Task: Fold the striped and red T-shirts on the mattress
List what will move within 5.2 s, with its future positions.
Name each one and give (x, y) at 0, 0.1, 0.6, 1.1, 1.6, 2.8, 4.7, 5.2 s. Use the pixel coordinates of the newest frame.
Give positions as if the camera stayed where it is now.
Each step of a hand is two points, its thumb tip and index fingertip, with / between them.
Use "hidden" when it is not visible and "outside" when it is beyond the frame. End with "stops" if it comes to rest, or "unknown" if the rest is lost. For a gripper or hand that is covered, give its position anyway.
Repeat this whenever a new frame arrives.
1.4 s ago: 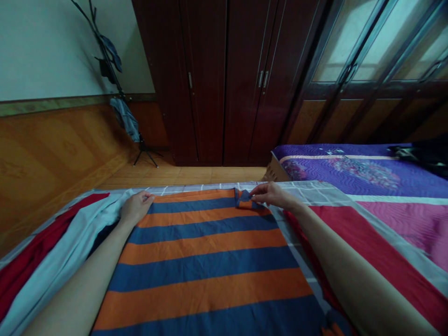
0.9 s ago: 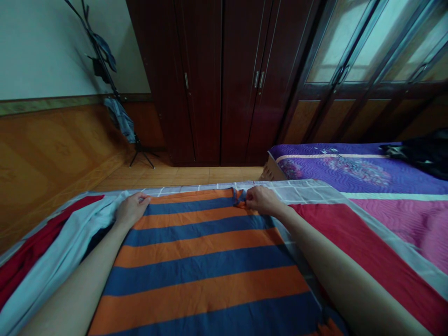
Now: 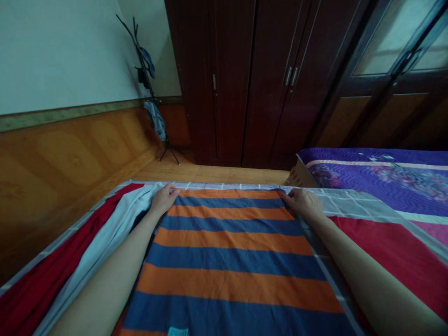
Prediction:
orange and blue striped T-shirt: (231, 264) (232, 265) (238, 269) (237, 289) (228, 330) outside outside outside
left hand: (179, 191)/(177, 190) (178, 195)/(176, 191) (117, 253)/(125, 252) outside outside outside outside unknown
right hand: (282, 194)/(289, 200) (281, 193)/(288, 200) (283, 195)/(286, 198) (283, 195)/(287, 198) (297, 251)/(294, 227) unknown

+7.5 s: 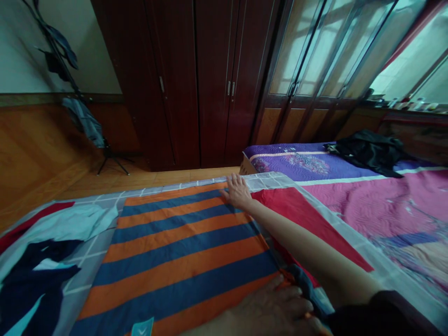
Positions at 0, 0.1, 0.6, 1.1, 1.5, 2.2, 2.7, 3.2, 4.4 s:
orange and blue striped T-shirt: (186, 261) (186, 266) (183, 267) (182, 271) (182, 278) (180, 294) (177, 314) (172, 324) (179, 306)
left hand: outside/(314, 328) outside/(316, 327) outside/(306, 334) outside/(305, 332) outside (283, 318)/(278, 273) outside outside outside
right hand: (218, 197)/(224, 182) (209, 209)/(212, 191) (177, 251)/(179, 224) (187, 215)/(192, 200) (281, 247)/(279, 230) (319, 309)/(323, 314) (341, 334)/(326, 304) (268, 271)/(256, 254) (260, 257)/(259, 258)

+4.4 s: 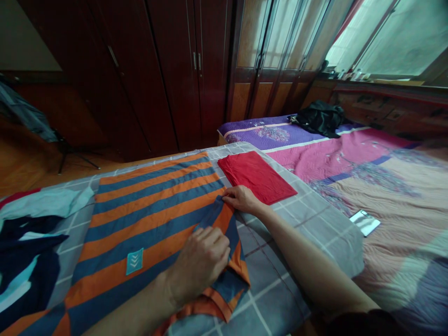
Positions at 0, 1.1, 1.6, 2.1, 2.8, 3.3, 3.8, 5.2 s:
orange and blue striped T-shirt: (161, 233) (161, 233) (161, 231) (161, 228) (165, 225) (168, 224) (168, 219) (176, 219)
left hand: (223, 247)/(223, 250) (229, 272)/(231, 278) (232, 275)/(231, 275) (237, 268)/(245, 244) (208, 218)/(210, 214) (207, 219)/(207, 211) (205, 216)/(213, 208) (157, 223)/(160, 212)
right hand: (222, 198)/(222, 200) (221, 196)/(221, 195) (214, 199)/(212, 193) (209, 206)/(203, 199) (216, 201)/(213, 202) (217, 201)/(214, 197) (216, 201)/(213, 198) (206, 227)/(198, 215)

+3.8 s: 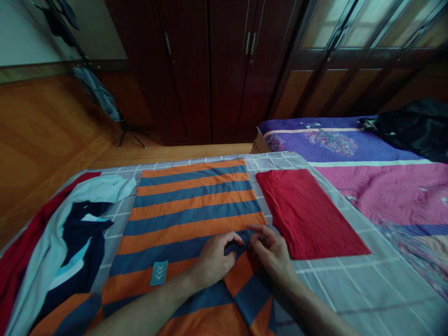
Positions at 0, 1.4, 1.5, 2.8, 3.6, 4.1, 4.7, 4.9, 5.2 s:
orange and blue striped T-shirt: (195, 243) (202, 241) (199, 242) (192, 251) (189, 255) (192, 249) stops
left hand: (235, 253)/(245, 245) (184, 251)/(188, 235) (131, 263)/(136, 247) (74, 305)/(98, 283) (107, 272)/(115, 271) (112, 299)/(126, 262) (118, 266)/(119, 268) (119, 267)/(123, 264) (120, 273)/(129, 257)
right hand: (251, 238)/(247, 229) (233, 265)/(227, 245) (230, 276)/(222, 251) outside (144, 323)/(154, 331) (157, 307)/(171, 310) (159, 312)/(173, 315) (158, 310)/(171, 317) (162, 306)/(173, 316)

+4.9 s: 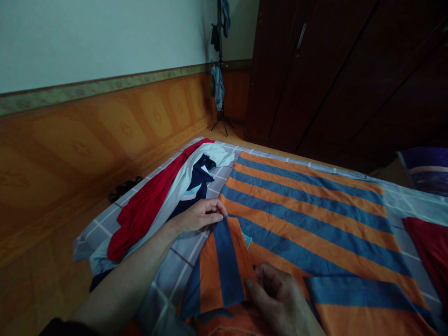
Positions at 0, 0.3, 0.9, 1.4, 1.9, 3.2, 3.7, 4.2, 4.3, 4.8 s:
orange and blue striped T-shirt: (293, 252) (293, 252) (291, 253) (293, 258) (293, 259) (294, 262) (295, 270) (295, 256) (292, 255) (290, 257)
left hand: (224, 217)/(224, 217) (222, 222)/(228, 215) (226, 224)/(225, 217) (224, 219)/(231, 218) (234, 228)/(236, 226) (237, 245)/(248, 220) (227, 294)/(235, 269) outside (200, 331)/outside outside
right hand: (247, 278)/(254, 295) (248, 277)/(253, 295) (251, 279)/(254, 296) (253, 280)/(255, 294) (240, 309)/(227, 297) (226, 312)/(222, 285) (252, 306)/(244, 300) outside outside outside

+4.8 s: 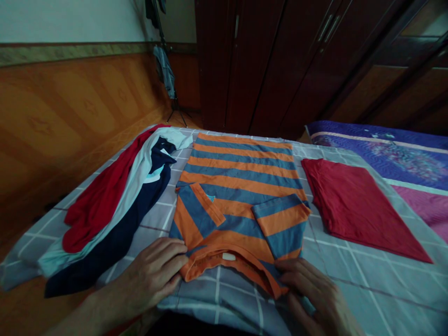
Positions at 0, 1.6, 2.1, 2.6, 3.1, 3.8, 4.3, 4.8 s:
orange and blue striped T-shirt: (242, 198) hidden (245, 204) (243, 180) (242, 182) (245, 178) stops

